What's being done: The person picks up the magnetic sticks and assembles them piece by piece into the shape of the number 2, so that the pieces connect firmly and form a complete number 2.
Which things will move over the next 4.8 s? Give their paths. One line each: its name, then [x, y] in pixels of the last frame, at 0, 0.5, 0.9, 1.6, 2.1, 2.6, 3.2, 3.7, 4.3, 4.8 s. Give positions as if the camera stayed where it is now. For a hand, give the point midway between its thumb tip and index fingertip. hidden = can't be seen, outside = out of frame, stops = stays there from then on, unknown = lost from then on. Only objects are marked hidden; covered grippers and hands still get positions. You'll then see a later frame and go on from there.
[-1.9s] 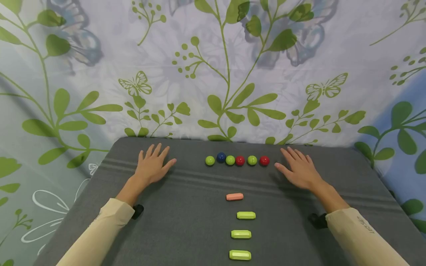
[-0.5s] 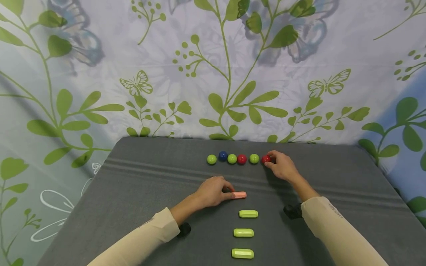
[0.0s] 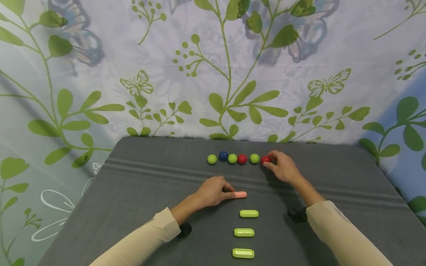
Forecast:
pink magnetic stick: [238, 195] [238, 195] [238, 195] [238, 183] stops
red magnetic ball: [266, 160] [255, 179] [253, 182] stops
left hand: [238, 196] [238, 196] [238, 196] [238, 185] [241, 182] [241, 182] [226, 158] [216, 157] [217, 158] [216, 161]
right hand: [270, 161] [257, 180] [256, 184] [256, 184] unknown

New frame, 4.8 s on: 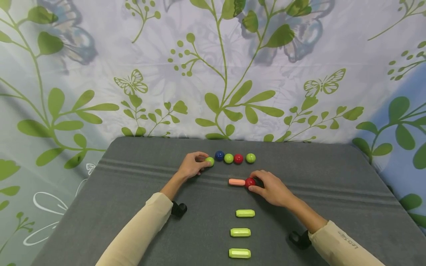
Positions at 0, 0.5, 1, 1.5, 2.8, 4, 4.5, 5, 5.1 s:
green magnetic ball: [210, 161] [219, 172] [223, 178] stops
lime green magnetic stick: [245, 213] [245, 213] [245, 213] [245, 213] [245, 213] [245, 215] [247, 208] [254, 196] [254, 196]
left hand: [213, 161] [221, 171] [226, 178] [227, 179] stops
right hand: [252, 184] [253, 185] [253, 184] [253, 184] [254, 183] [244, 210] [249, 204] [257, 193] [258, 192]

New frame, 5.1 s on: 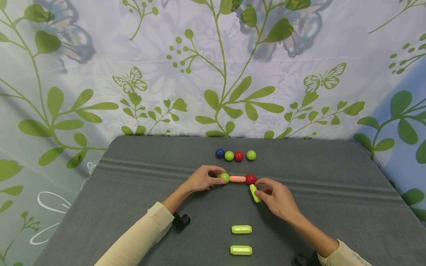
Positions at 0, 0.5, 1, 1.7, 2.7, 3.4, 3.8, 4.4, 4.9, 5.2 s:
green magnetic ball: [251, 155] [251, 155] [251, 155] [251, 155] [251, 155] [251, 155] [251, 155] [251, 155] [253, 158] [255, 164]
right hand: [258, 189] [258, 188] [253, 192] [253, 192] [256, 181] [256, 154] [255, 154] [255, 154] [257, 157] [258, 164]

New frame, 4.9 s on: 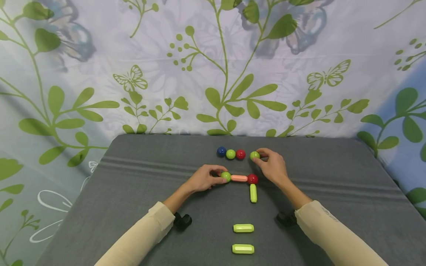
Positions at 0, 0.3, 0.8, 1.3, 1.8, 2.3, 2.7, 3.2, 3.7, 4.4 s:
green magnetic ball: [255, 157] [257, 163] [253, 182] [255, 193] [255, 201] [256, 207] stops
right hand: [259, 155] [260, 163] [257, 183] [258, 195] [258, 202] [257, 208] [257, 209] [257, 209] [257, 201] [251, 197]

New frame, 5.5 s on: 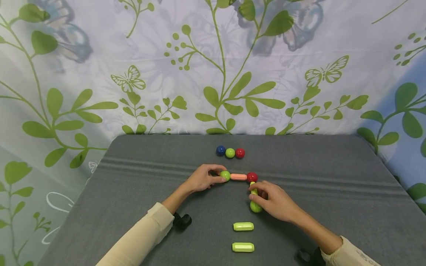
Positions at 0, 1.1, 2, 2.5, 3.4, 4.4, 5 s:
lime green magnetic stick: [244, 226] [244, 226] [244, 226] [244, 226] [245, 226] [245, 224] [241, 210]
left hand: [229, 176] [229, 176] [230, 176] [230, 178] [244, 227] [243, 223] [239, 210]
right hand: [252, 195] [259, 203] [260, 207] stops

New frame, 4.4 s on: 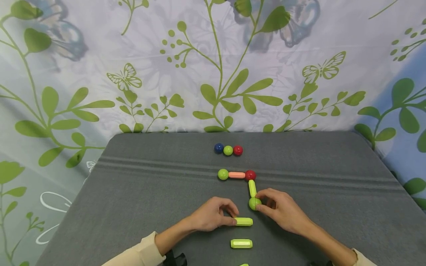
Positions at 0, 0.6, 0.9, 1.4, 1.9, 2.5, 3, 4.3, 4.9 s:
lime green magnetic stick: [243, 221] [239, 207] [240, 205] stops
left hand: [240, 220] [237, 208] [238, 205] [237, 204] [237, 203] [234, 196] [220, 159] [223, 147] [222, 148]

